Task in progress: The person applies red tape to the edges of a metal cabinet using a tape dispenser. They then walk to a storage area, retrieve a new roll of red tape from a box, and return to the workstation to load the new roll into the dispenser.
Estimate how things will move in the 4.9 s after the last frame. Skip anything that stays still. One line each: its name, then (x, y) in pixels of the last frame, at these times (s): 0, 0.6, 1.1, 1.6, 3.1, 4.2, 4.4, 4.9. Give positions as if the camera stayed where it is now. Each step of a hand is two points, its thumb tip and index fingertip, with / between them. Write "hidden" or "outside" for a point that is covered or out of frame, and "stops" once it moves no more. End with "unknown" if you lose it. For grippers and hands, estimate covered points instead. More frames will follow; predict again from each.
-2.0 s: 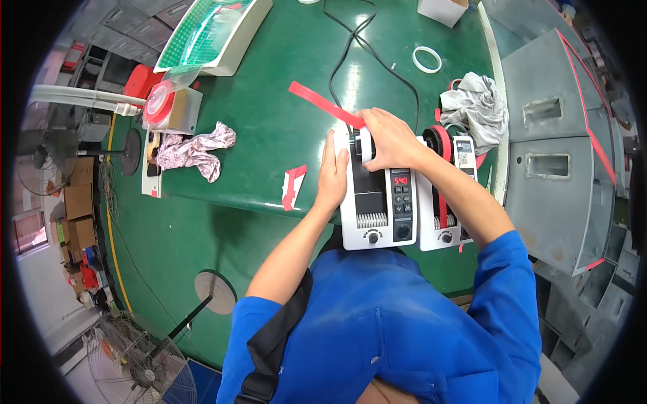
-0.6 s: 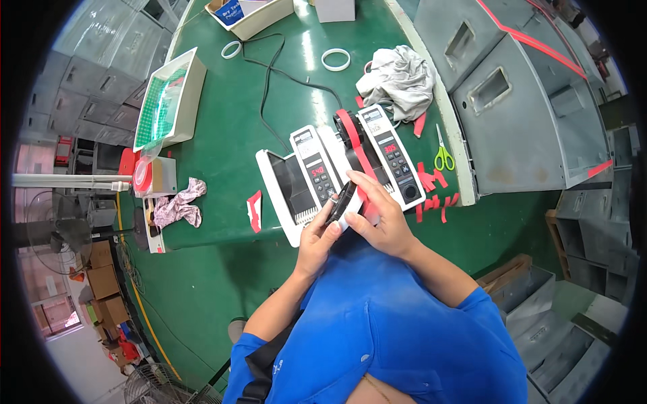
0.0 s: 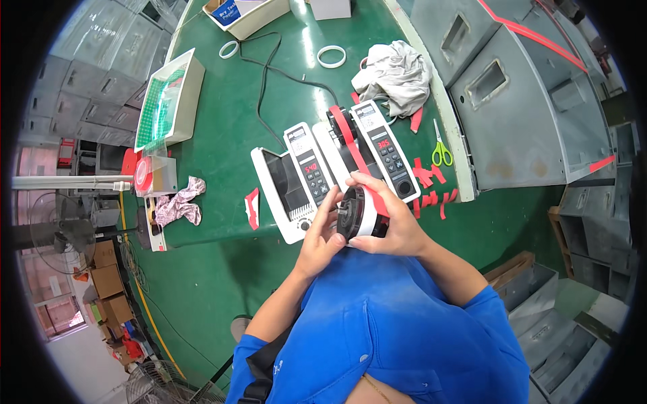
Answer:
black tape spool hub: (354, 213) (356, 205) (368, 220) (375, 214) (431, 136) hidden hidden hidden
nearly empty red tape roll: (371, 212) (362, 205) (369, 208) (375, 211) (303, 101) (303, 101) (303, 101) hidden
left hand: (342, 229)/(336, 189) (331, 214)/(350, 199) (358, 233)/(342, 200) (362, 230)/(353, 197) (252, 112)/(244, 113) (238, 332)/(234, 323) (223, 328)/(220, 320) (160, 297)/(160, 293)
right hand: (354, 242)/(356, 176) (349, 245)/(350, 217) (375, 234)/(389, 180) (378, 228)/(388, 187) (436, 126)/(432, 118) (309, 144)/(304, 128) (208, 231)/(201, 228) (140, 269)/(140, 270)

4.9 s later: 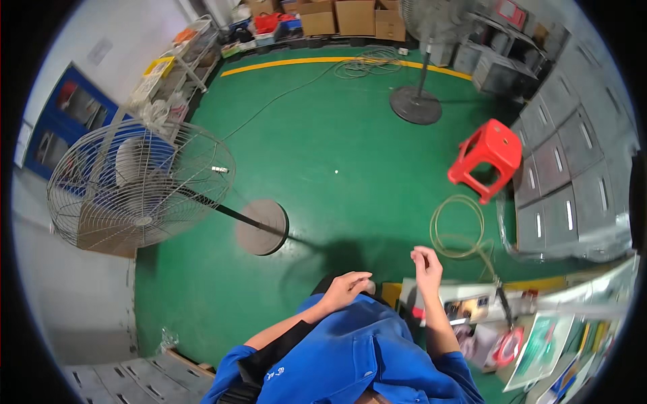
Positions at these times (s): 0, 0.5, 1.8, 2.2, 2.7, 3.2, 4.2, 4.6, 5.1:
left hand: (365, 283)/(369, 274) (351, 147)/(350, 146) (307, 10)/(306, 12) (307, 3)/(307, 4) (307, 1)/(308, 2) (312, 1)/(312, 2) (305, 6)/(305, 8) stops
right hand: (417, 253)/(415, 248) (423, 143)/(421, 143) (304, 15)/(302, 14) outside (338, 12)/(337, 13) (343, 5)/(343, 7) (310, 15)/(314, 15) stops

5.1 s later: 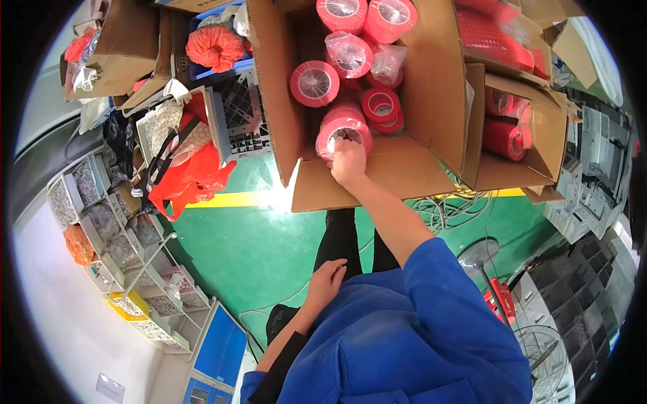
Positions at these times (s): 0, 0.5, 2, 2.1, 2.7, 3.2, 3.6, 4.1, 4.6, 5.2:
long plastic-wrapped sleeve of red tape rolls: (344, 131) (345, 126) (340, 156) (337, 156) (340, 155) (345, 154) (349, 150) stops
left hand: (343, 269)/(344, 261) (356, 253)/(357, 245) (343, 233)/(323, 218) (341, 233)/(322, 219) (342, 246)/(332, 238) (341, 244)/(332, 237) (344, 233)/(336, 227) (350, 221)/(343, 218) (364, 211)/(361, 204) (351, 216)/(350, 210)
right hand: (330, 164)/(338, 146) (336, 151)/(339, 144) (382, 145)/(382, 139) (387, 140)/(391, 135) (380, 123)/(395, 126) (366, 128)/(386, 121) (379, 123)/(400, 132) (356, 187)/(358, 156) (366, 158)/(350, 134) (346, 165)/(343, 147)

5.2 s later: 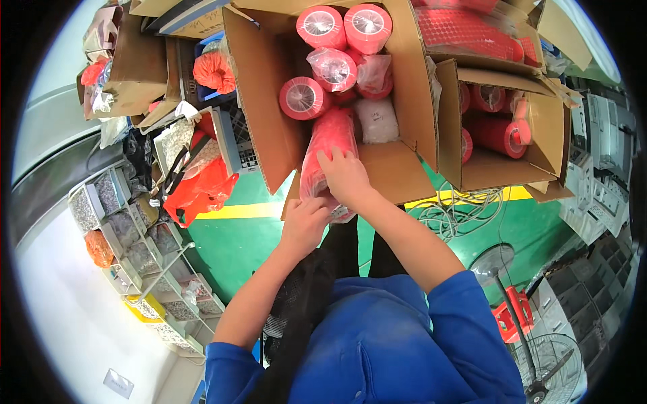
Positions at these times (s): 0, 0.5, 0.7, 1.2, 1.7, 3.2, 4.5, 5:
long plastic-wrapped sleeve of red tape rolls: (330, 160) (332, 162) (334, 164) (330, 169) (327, 174) (376, 166) (366, 165) (362, 165)
left hand: (330, 219)/(328, 214) (338, 206)/(335, 206) (339, 206)/(340, 205) (346, 231)/(346, 228) (321, 234)/(327, 230) (371, 234)/(382, 224) (368, 244)/(374, 238) (373, 248)/(375, 242)
right hand: (327, 173)/(324, 157) (320, 158)/(320, 154) (328, 147)/(324, 145) (333, 143)/(330, 135) (343, 164)/(342, 147) (406, 205)/(402, 203) (399, 102)/(402, 99) (406, 172)/(403, 149)

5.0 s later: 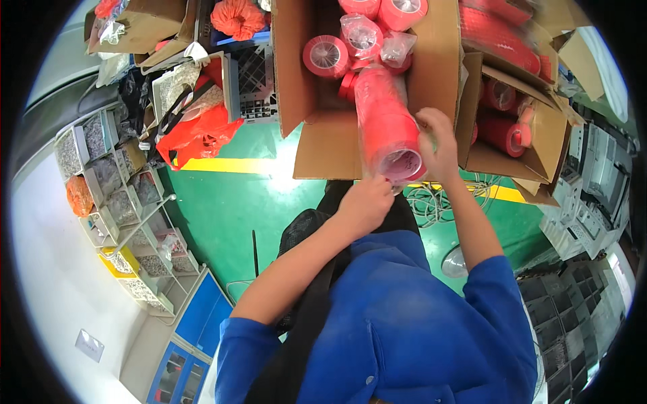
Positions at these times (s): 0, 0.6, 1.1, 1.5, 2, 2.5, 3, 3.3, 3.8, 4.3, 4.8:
long plastic-wrapped sleeve of red tape rolls: (385, 123) (385, 119) (384, 110) (384, 104) (384, 105) (384, 104) (381, 102) (382, 98) (384, 102) (379, 122) (379, 122)
stack of new red tape rolls: (397, 158) (394, 157) (391, 142) (391, 143) (391, 141) (392, 138) (388, 128) (393, 125) (421, 128) (442, 226) (396, 299)
left hand: (383, 204)/(385, 200) (378, 203)/(382, 198) (375, 180)/(376, 175) (374, 181)/(378, 172) (370, 187)/(377, 168) (371, 188)/(376, 164) (376, 185)/(379, 160) (376, 181)/(383, 155) (385, 183)/(389, 166) (437, 238)/(437, 206) (386, 329)/(397, 306)
right hand: (422, 140)/(423, 118) (411, 155)/(417, 133) (410, 140)/(412, 125) (409, 144)/(415, 127) (408, 143)/(415, 128) (408, 143)/(415, 126) (403, 125)/(404, 107) (410, 132)/(415, 110) (436, 126)/(448, 110) (446, 206)/(463, 187) (411, 287)/(438, 286)

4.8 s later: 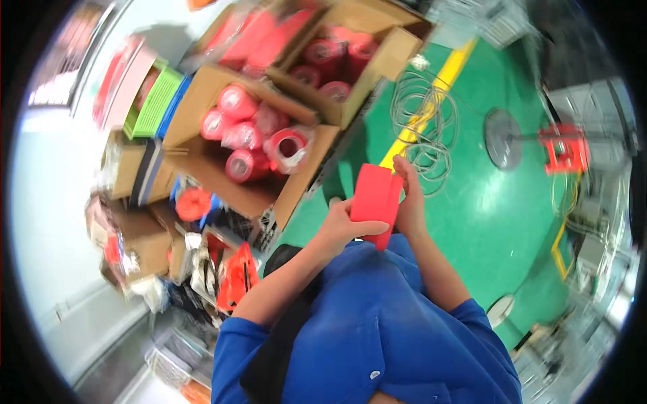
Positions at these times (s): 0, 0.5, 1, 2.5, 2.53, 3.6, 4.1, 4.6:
stack of new red tape rolls: (375, 205) (498, 264) (538, 293) (575, 279) (576, 279) (586, 289) (584, 301) (591, 301)
left hand: (385, 227)/(383, 208) (484, 289)/(491, 272) (522, 309)/(532, 297) (571, 284)/(575, 277) (573, 283)/(576, 276) unknown
right hand: (385, 187)/(402, 161) (494, 287)/(499, 269) (532, 312)/(537, 302) (579, 279)/(576, 276) (579, 280)/(576, 276) (588, 289)/(586, 288) (586, 301)/(584, 300) (592, 300)/(591, 298)

